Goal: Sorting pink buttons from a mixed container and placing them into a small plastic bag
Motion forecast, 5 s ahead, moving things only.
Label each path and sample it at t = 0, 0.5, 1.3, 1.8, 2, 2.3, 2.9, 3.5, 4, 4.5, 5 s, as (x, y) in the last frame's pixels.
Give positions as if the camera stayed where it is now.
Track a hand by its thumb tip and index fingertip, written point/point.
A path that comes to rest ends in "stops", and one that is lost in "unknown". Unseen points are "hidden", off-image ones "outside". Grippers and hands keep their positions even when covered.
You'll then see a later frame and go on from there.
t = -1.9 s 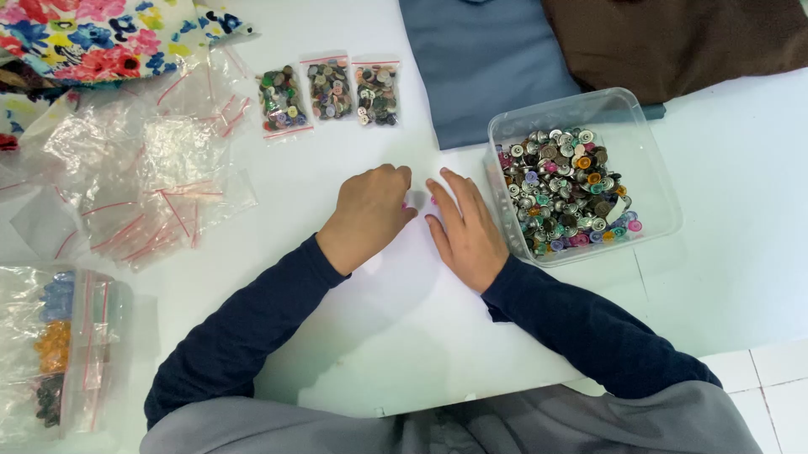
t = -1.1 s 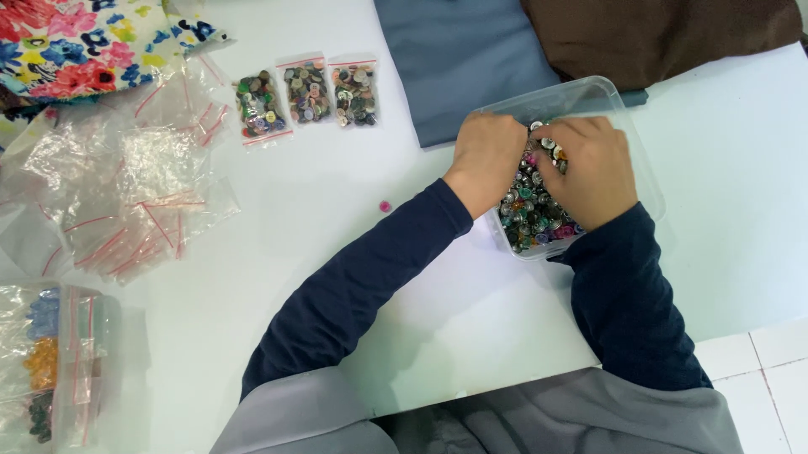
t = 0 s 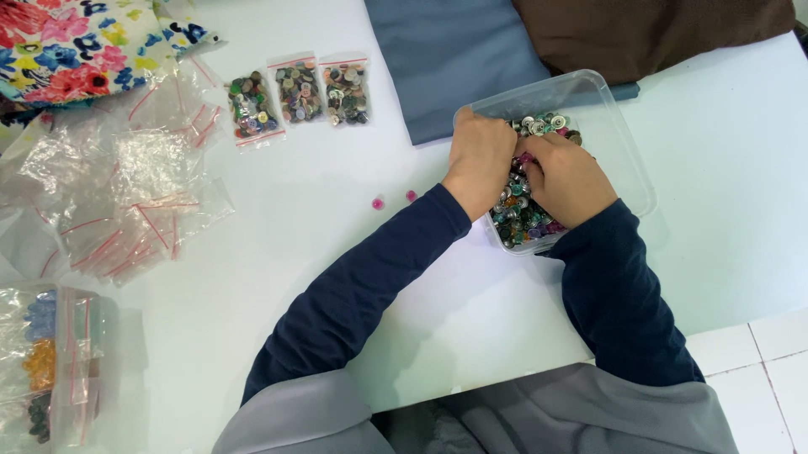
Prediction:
pink button: hidden hidden (451, 162) (335, 213) (318, 220) (317, 216) (316, 219) stops
pink button: (525, 158) (542, 137) (440, 204) (380, 243) (367, 227) (350, 212) (348, 213) stops
left hand: (481, 148)/(494, 165) (493, 138)/(504, 136) (468, 165)/(456, 159) (336, 219)/(332, 209) (322, 225)/(313, 212) (317, 225)/(315, 215) (311, 230)/(315, 218) (312, 230)/(309, 215) (310, 229)/(310, 220) (307, 221)/(305, 207) (488, 158)/(492, 145)
right hand: (529, 165)/(520, 156) (546, 142)/(529, 129) (487, 177)/(490, 171) (382, 247)/(374, 239) (366, 230)/(363, 223) (347, 216)/(346, 210) (348, 219)/(346, 209) (359, 217)/(354, 200) (374, 211)/(372, 204) (389, 226)/(375, 208) (545, 156)/(530, 125)

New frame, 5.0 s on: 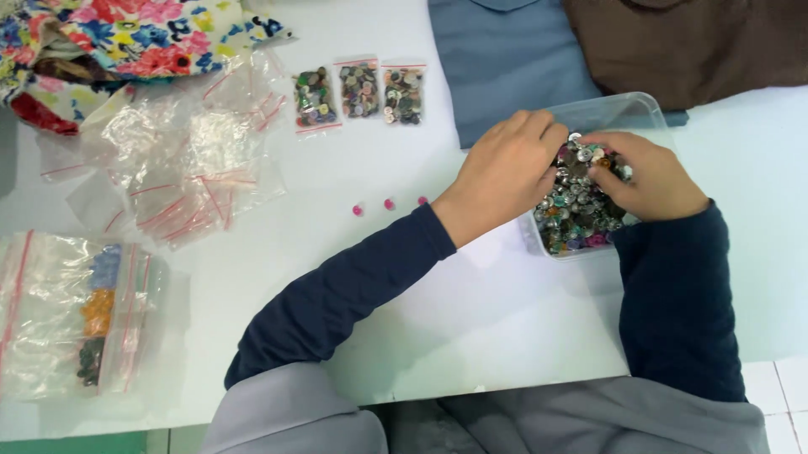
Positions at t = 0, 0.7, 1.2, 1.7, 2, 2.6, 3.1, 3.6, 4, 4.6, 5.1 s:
pink button: hidden hidden (584, 161) (589, 156) (590, 156) (525, 208) (463, 257) (455, 211) (455, 206) (456, 205) hidden
left hand: (542, 165)/(549, 152) (530, 169)/(540, 166) (537, 163)/(548, 157) (538, 160)/(553, 161) (547, 149)/(551, 169) (557, 152)/(567, 142) (427, 202)/(422, 198) (417, 222)/(413, 217) (422, 216)/(424, 197) (432, 213)/(423, 200) (466, 179)/(468, 158)
right hand: (594, 171)/(582, 140) (570, 186)/(563, 163) (585, 166)/(578, 155) (588, 156)/(580, 146) (589, 155)/(582, 148) (614, 151)/(613, 153) (463, 260)/(455, 248) (457, 213)/(453, 200) (454, 209)/(445, 187) (455, 208)/(445, 188) (481, 245)/(468, 235)

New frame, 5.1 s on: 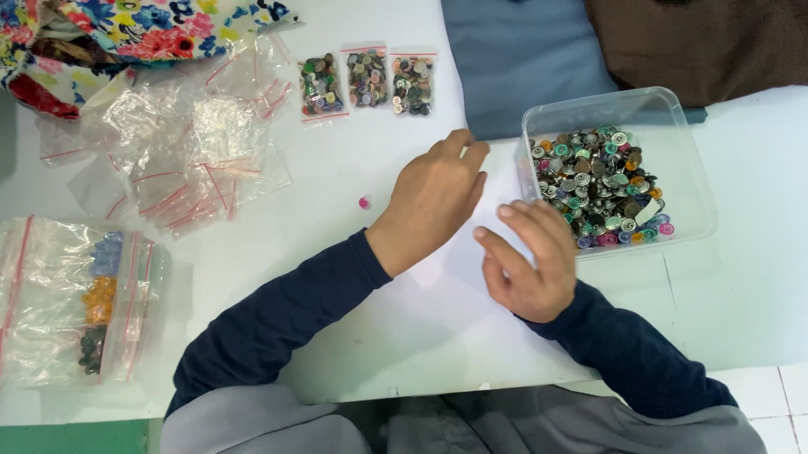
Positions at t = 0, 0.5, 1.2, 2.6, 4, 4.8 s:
left hand: (475, 174)/(478, 152) (541, 163)/(556, 172) (547, 160)/(551, 170) (584, 180)/(617, 147) (568, 175)/(574, 159) (568, 175)/(574, 159)
right hand: (490, 242)/(477, 231) (650, 146)/(629, 121) (609, 190)/(596, 149) (593, 179)/(609, 162) (619, 194)/(614, 176) (623, 189)/(620, 165)

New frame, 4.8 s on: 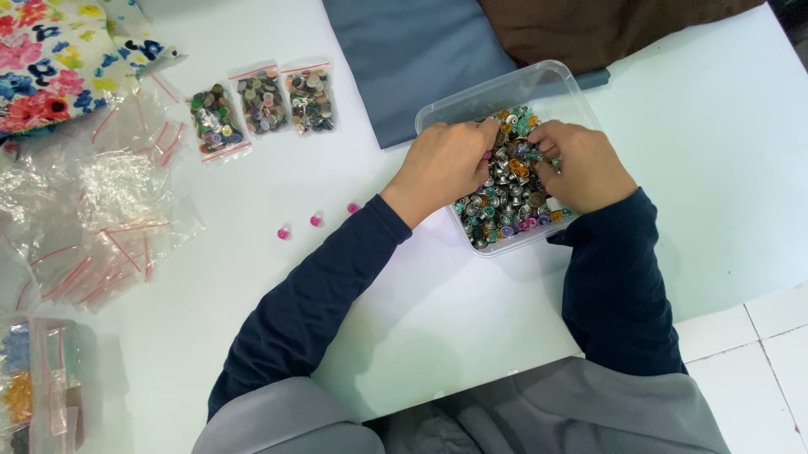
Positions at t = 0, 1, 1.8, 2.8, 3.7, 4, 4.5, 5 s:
pink button: (486, 155) (381, 182) (290, 237) (287, 241) stops
left hand: (481, 164)/(483, 148) (382, 194)/(374, 185) (291, 253)/(293, 238) (280, 251)/(289, 238) (492, 218)/(494, 195) (495, 232)/(495, 188) (479, 167)/(490, 161) (496, 208)/(499, 215)
right hand: (542, 166)/(533, 142) (411, 234)/(402, 232) (315, 240)/(316, 230) (321, 239)/(309, 226) (525, 227)/(513, 197) (512, 227)/(513, 189) (529, 188)/(534, 173) (543, 217)/(532, 215)

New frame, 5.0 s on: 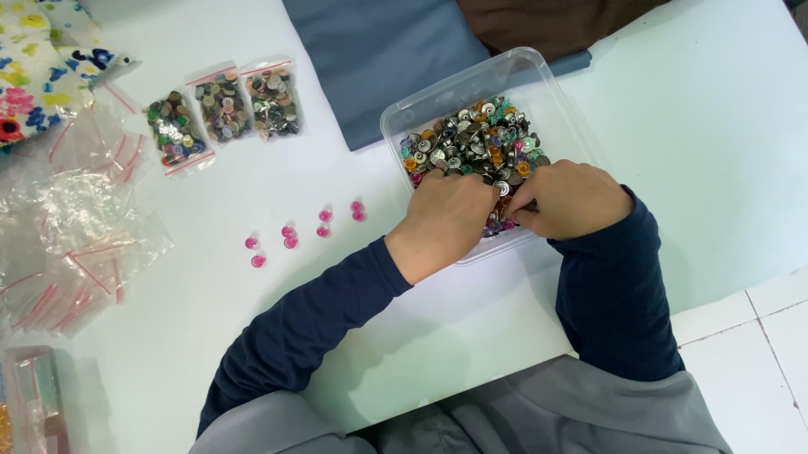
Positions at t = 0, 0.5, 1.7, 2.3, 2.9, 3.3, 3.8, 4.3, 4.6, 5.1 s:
pink button: hidden hidden (449, 149) (203, 273) (193, 294) hidden hidden hidden hidden hidden
pink button: hidden hidden (490, 154) (230, 304) (183, 291) hidden hidden hidden hidden hidden
small clear zip bag: hidden hidden hidden hidden hidden (114, 266) (114, 266) (134, 277) (146, 308) (169, 295)
left hand: (469, 211)/(472, 218) (471, 214)/(469, 217) (447, 155)/(447, 115) (212, 280)/(205, 265) (201, 297)/(193, 286) (169, 318)/(159, 301) (169, 315)/(157, 296) (123, 336)/(84, 327) (106, 308)/(134, 275) (173, 288)/(176, 282)
right hand: (518, 218)/(508, 216) (505, 224)/(504, 218) (493, 145)/(481, 134) (261, 288)/(241, 285) (217, 277)/(190, 269) (178, 270)/(149, 263) (177, 270)/(168, 258) (161, 255)/(155, 256) (157, 255)/(144, 265) (201, 334)/(190, 277)

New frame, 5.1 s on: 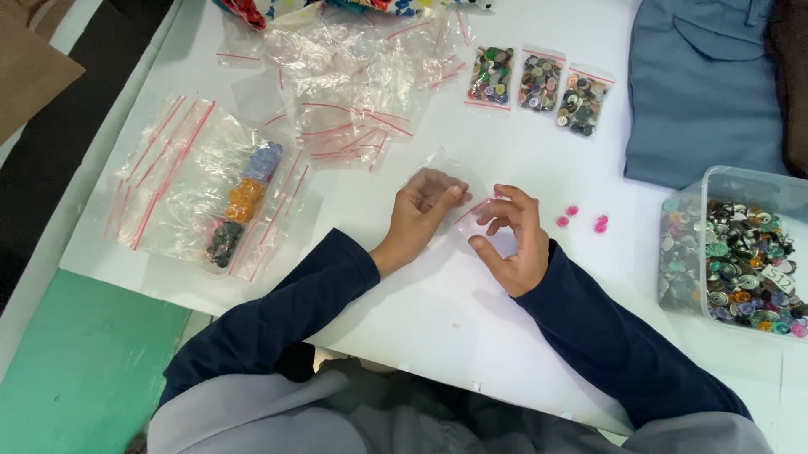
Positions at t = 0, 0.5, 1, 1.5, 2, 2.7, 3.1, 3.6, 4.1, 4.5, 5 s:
pink button: hidden hidden (456, 193) (456, 193) (456, 193) (456, 193) (456, 193) (456, 193) (482, 190) (508, 186) (466, 233)
small clear zip bag: (454, 192) (485, 200) (464, 229) (455, 225) (454, 226) (446, 227) (444, 230) (415, 192) (432, 194) (466, 216) (466, 215)
left hand: (459, 189)/(455, 186) (438, 188)/(453, 195) (475, 192)/(498, 222) (464, 184)/(493, 214) (473, 191)/(490, 204) (470, 196)/(490, 213) (467, 198)/(483, 214) (400, 146)/(444, 156) (421, 156)/(461, 168) (470, 191)/(503, 200) (477, 184)/(506, 199)
right hand: (472, 236)/(499, 190) (537, 195)/(544, 176) (495, 206)/(503, 191) (481, 215)/(486, 198) (480, 222)/(483, 224) (483, 216)/(480, 217) (479, 220)/(481, 213) (465, 211)/(455, 189) (490, 186)/(483, 177) (507, 198)/(500, 180) (499, 214)/(497, 214)

